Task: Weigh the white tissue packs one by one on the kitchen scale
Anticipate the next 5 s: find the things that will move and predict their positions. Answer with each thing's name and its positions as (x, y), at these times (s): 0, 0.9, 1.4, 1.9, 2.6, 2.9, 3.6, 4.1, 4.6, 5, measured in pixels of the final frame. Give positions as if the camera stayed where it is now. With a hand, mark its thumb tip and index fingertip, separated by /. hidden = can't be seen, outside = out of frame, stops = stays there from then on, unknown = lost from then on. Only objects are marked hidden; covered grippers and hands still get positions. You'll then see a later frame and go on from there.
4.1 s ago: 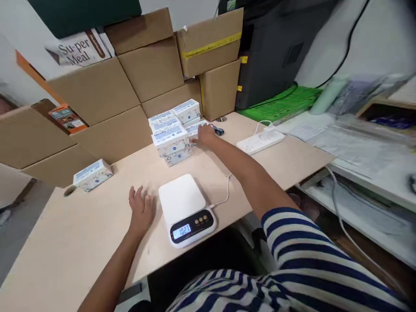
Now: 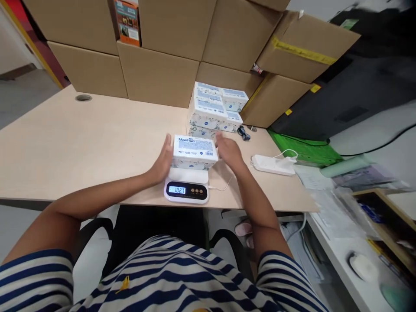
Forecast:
white Manhua tissue pack: (194, 152) (197, 152) (197, 152) (190, 153) (179, 162) (193, 152) (230, 104) (237, 104) stops
left hand: (168, 148)/(169, 131) (154, 138)/(164, 131) (154, 138)/(163, 131) (179, 173)/(170, 132) unknown
right hand: (214, 127)/(215, 150) (248, 134)/(229, 144) (248, 133)/(228, 148) (220, 152)/(213, 163) (184, 179)/(186, 152) (203, 157)/(198, 151) (229, 117)/(230, 101) (228, 118)/(232, 100) (220, 141)/(219, 131) (215, 143)/(214, 135)

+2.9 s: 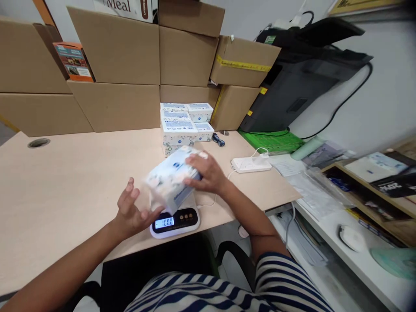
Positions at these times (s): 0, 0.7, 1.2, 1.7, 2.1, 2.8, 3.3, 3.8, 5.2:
white Manhua tissue pack: (174, 178) (200, 119) (205, 122) stops
white Manhua tissue pack: (179, 133) (179, 133) (179, 133) (179, 133) (179, 133) (179, 133) (179, 133) (180, 132) (176, 182)
right hand: (186, 180)/(178, 177) (202, 130)/(199, 117) (199, 135)/(199, 118) (198, 158)/(196, 148) (194, 160)/(192, 152) (191, 161)/(188, 155) (189, 160)/(187, 151) (182, 149)/(192, 132) (209, 185)/(197, 178)

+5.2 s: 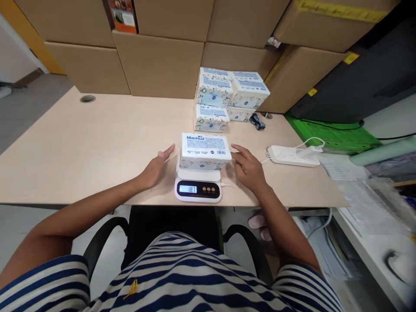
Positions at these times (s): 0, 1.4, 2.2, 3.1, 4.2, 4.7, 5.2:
white Manhua tissue pack: (205, 150) (205, 150) (205, 150) (126, 103) (110, 90) stops
right hand: (235, 161)/(224, 151) (256, 133)/(249, 127) (245, 141)/(247, 119) (128, 113)/(112, 88) (119, 104)/(112, 94) (248, 117)/(246, 122) (233, 110)/(225, 110)

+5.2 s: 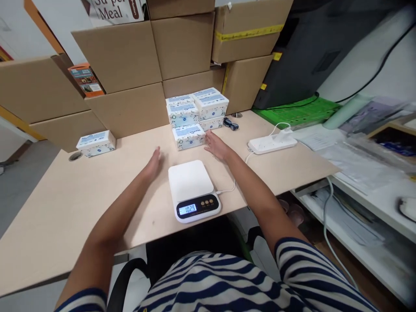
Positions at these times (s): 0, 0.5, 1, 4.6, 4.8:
white Manhua tissue pack: (190, 136) (186, 141) (193, 172) (197, 167) (198, 167)
left hand: (156, 144)/(160, 143) (160, 149)/(177, 141) (151, 176)/(152, 165) unknown
right hand: (206, 129)/(201, 129) (210, 156)/(204, 138) (229, 154)/(217, 150) (203, 164)/(197, 147) (222, 147)/(212, 134)

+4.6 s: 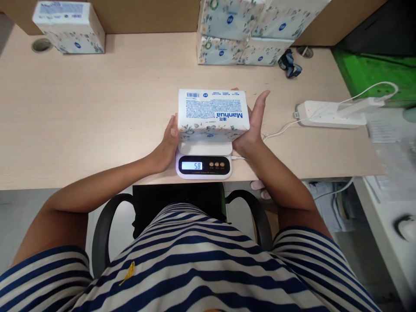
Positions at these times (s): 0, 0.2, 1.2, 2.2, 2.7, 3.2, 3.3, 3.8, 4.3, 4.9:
white Manhua tissue pack: (213, 114) (214, 115) (214, 115) (56, 10) (65, 24) (51, 8) (47, 4) stops
white Manhua tissue pack: (229, 16) (229, 16) (229, 16) (229, 16) (229, 16) (229, 16) (229, 16) (229, 16) (218, 13) (216, 16)
right hand: (228, 111)/(224, 83) (272, 90)/(256, 66) (270, 103)/(270, 54) (68, 34)/outside (61, 30)/(56, 13) unknown

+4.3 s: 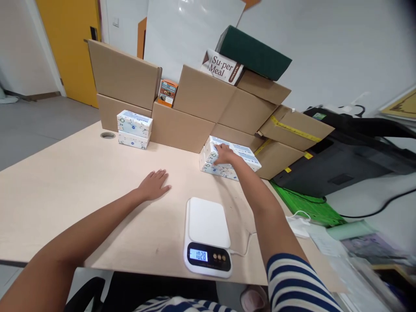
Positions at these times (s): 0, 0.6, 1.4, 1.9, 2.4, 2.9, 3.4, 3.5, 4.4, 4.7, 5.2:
white Manhua tissue pack: (220, 153) (221, 156) (217, 209) (230, 211) (230, 211) (230, 211) (230, 211) (230, 211) (187, 187) (140, 173) (129, 156)
left hand: (170, 185)/(168, 174) (171, 185)/(168, 174) (174, 185)/(171, 174) (174, 176)/(172, 164) (185, 188)/(187, 176) (180, 185)/(183, 176) (181, 187)/(186, 176) (188, 195)/(191, 178) (183, 203)/(163, 158) (136, 179)/(113, 152) (116, 159)/(96, 151)
right hand: (214, 165)/(214, 145) (214, 167)/(215, 146) (213, 228)/(202, 193) (274, 198)/(249, 177) (267, 201)/(249, 182) (270, 200)/(253, 184) (270, 201)/(249, 184) (271, 208)/(248, 182) (195, 208)/(198, 174) (150, 186)/(155, 165) (136, 169)/(146, 149)

